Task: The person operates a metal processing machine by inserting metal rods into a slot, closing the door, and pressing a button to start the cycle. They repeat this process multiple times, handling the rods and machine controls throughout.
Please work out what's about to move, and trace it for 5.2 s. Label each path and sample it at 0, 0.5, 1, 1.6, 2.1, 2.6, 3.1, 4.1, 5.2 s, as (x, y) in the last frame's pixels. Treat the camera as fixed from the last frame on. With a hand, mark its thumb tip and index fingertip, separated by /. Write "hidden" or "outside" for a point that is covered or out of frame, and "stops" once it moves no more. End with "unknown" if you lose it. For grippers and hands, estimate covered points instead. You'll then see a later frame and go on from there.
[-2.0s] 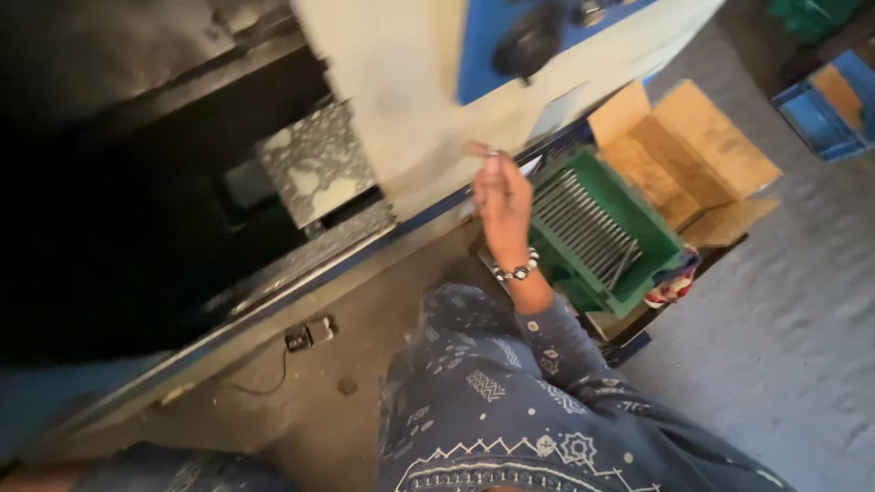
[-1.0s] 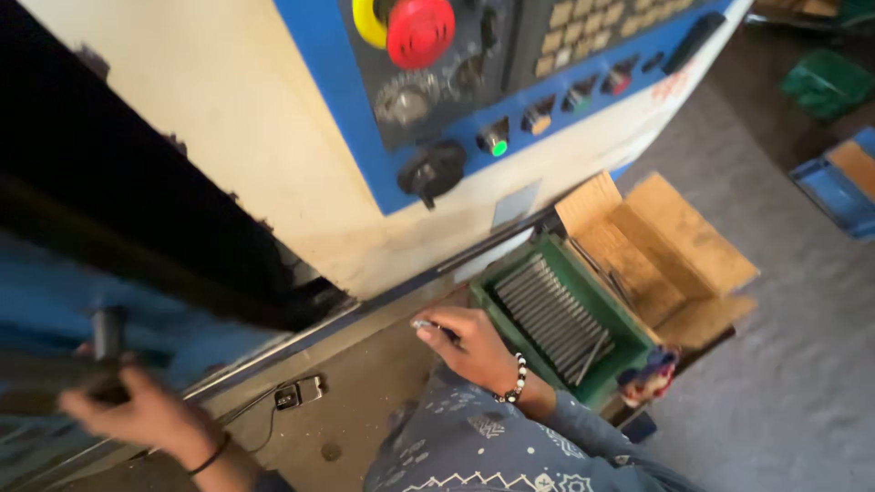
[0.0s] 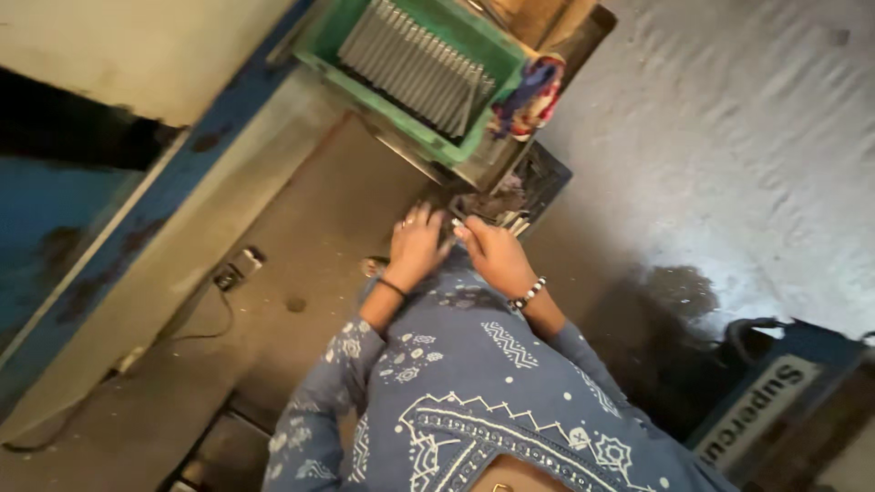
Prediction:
steel rod: (459, 224) (508, 184) (502, 175) (492, 206) (494, 211) (507, 176) (523, 144) (333, 415) outside
small metal gauge: hidden hidden hidden (459, 181) (458, 179) (473, 144) (481, 136) hidden hidden
left hand: (451, 242)/(442, 213) (472, 188)/(481, 163) (480, 179)/(485, 160) (464, 178)/(465, 166) (464, 180)/(469, 163) (479, 147)/(481, 128) (490, 125)/(487, 116) (325, 432)/(319, 428) outside
right hand: (458, 231)/(468, 236) (506, 183)/(514, 196) (489, 154)/(490, 178) (456, 174)/(458, 192) (460, 177)/(460, 191) (489, 128)/(480, 142) (503, 130)/(498, 134) (342, 426)/(333, 419) outside

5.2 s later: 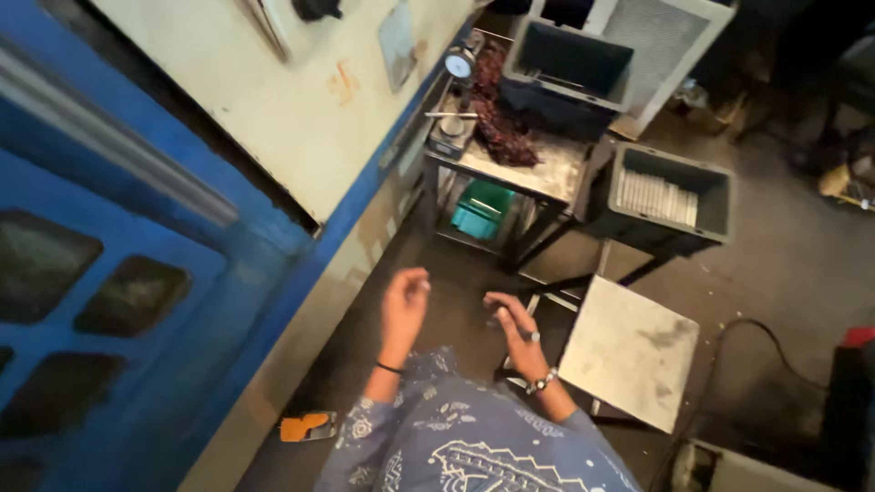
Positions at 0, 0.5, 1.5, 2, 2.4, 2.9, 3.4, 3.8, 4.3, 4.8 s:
steel rod: (517, 325) (397, 188) (247, 205) (228, 206) (220, 201) (228, 196) (239, 183) stops
blue sliding machine door with window grid: (109, 273) (63, 271) outside outside outside outside outside (12, 271) (10, 276) (3, 273)
left hand: (426, 285)/(424, 276) (161, 194)/(89, 203) (152, 159)/(90, 165) (143, 142)/(99, 149) (137, 139)/(107, 150) (147, 128)/(117, 140) (162, 111)/(134, 122) (169, 116)/(136, 124) (165, 116)/(135, 123) (162, 110)/(136, 118)
right hand: (500, 309)/(490, 297) (371, 196)/(339, 180) (215, 209)/(170, 207) (192, 206)/(150, 195) (184, 205)/(141, 193) (192, 195)/(153, 180) (206, 178)/(169, 168) (208, 181)/(173, 164) (206, 178)/(168, 162) (201, 172)/(165, 154)

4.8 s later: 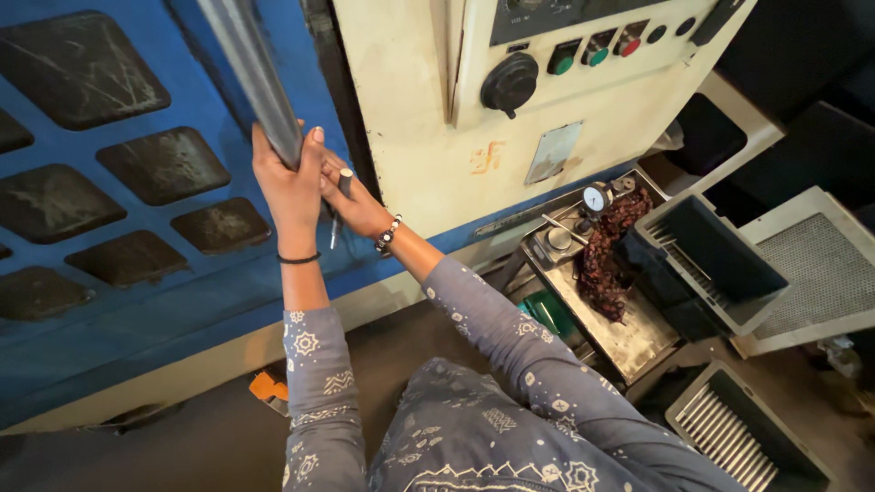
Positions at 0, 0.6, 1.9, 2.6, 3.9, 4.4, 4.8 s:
steel rod: (340, 202) (342, 199) (330, 209) (332, 210) (358, 212) (367, 208) (349, 215)
blue sliding machine door with window grid: (150, 164) (143, 164) (172, 170) (171, 164) (133, 176) (116, 190) (155, 174)
left hand: (316, 131)/(295, 126) (318, 129)/(297, 123) (306, 137)/(280, 126) (298, 146)/(273, 137) (327, 164)/(297, 148) (334, 157)/(307, 145) (323, 163)/(290, 144)
right hand: (318, 182)/(305, 151) (320, 177)/(307, 147) (307, 189)/(294, 158) (302, 201)/(278, 170) (330, 195)/(301, 172) (333, 193)/(308, 168) (321, 200)/(297, 176)

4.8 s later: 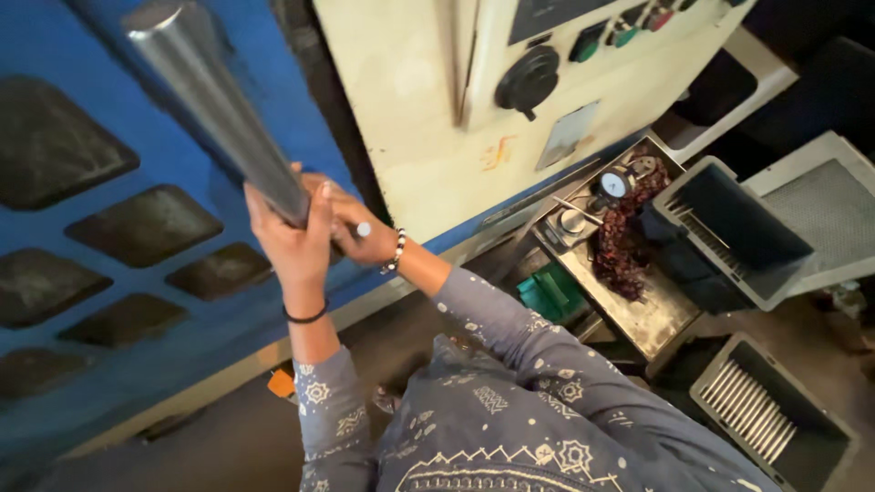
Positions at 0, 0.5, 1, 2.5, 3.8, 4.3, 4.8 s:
left hand: (325, 187)/(285, 169) (322, 182)/(281, 160) (322, 182)/(277, 156) (319, 179)/(270, 151) (323, 179)/(281, 158) stops

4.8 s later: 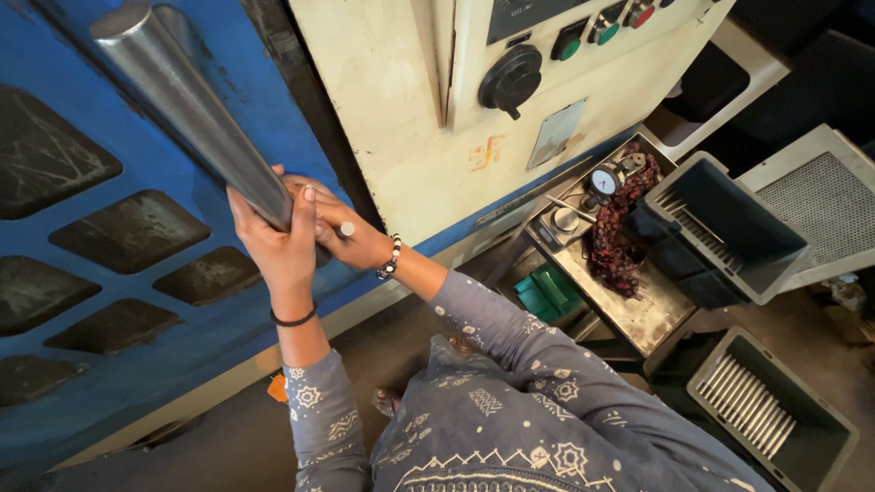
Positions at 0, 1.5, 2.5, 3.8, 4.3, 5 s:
steel rod: (343, 235) (340, 242) (343, 244) (333, 245) (320, 244) (347, 224)
blue sliding machine door with window grid: (134, 230) (135, 239) (135, 242) (127, 241) (136, 223) (90, 262)
left hand: (309, 188)/(263, 164) (305, 197)/(259, 173) (308, 201)/(259, 175) (293, 203)/(250, 184) (277, 205)/(234, 193) (303, 187)/(270, 179)
right hand: (308, 230)/(277, 197) (305, 240)/(274, 211) (306, 240)/(279, 203) (294, 245)/(266, 205) (282, 257)/(251, 216) (313, 225)/(282, 202)

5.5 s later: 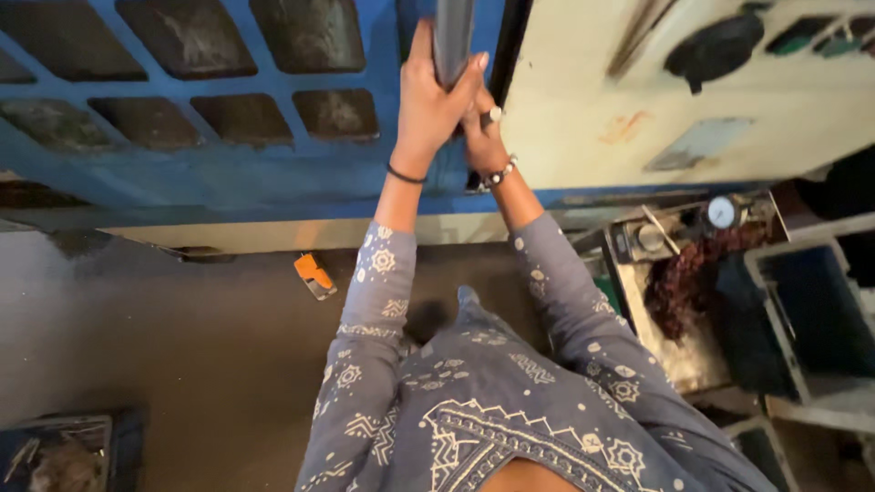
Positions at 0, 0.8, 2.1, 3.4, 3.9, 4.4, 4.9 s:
steel rod: (487, 120) (460, 119) (470, 124) (399, 149) (329, 162) (369, 146) (377, 92)
blue sliding machine door with window grid: (239, 89) (271, 61) (262, 29) (233, 30) (190, 65) (184, 70) (178, 81)
left hand: (482, 55)/(455, 30) (484, 41)/(459, 5) (497, 49)/(476, 24) (378, 108)/(365, 91) (284, 119)/(270, 112) (278, 105)/(256, 109) (267, 110)/(244, 119)
right hand: (466, 104)/(461, 70) (469, 73)/(464, 37) (484, 86)/(483, 54) (381, 139)/(362, 98) (299, 164)/(279, 123) (341, 148)/(323, 133) (341, 55)/(343, 71)

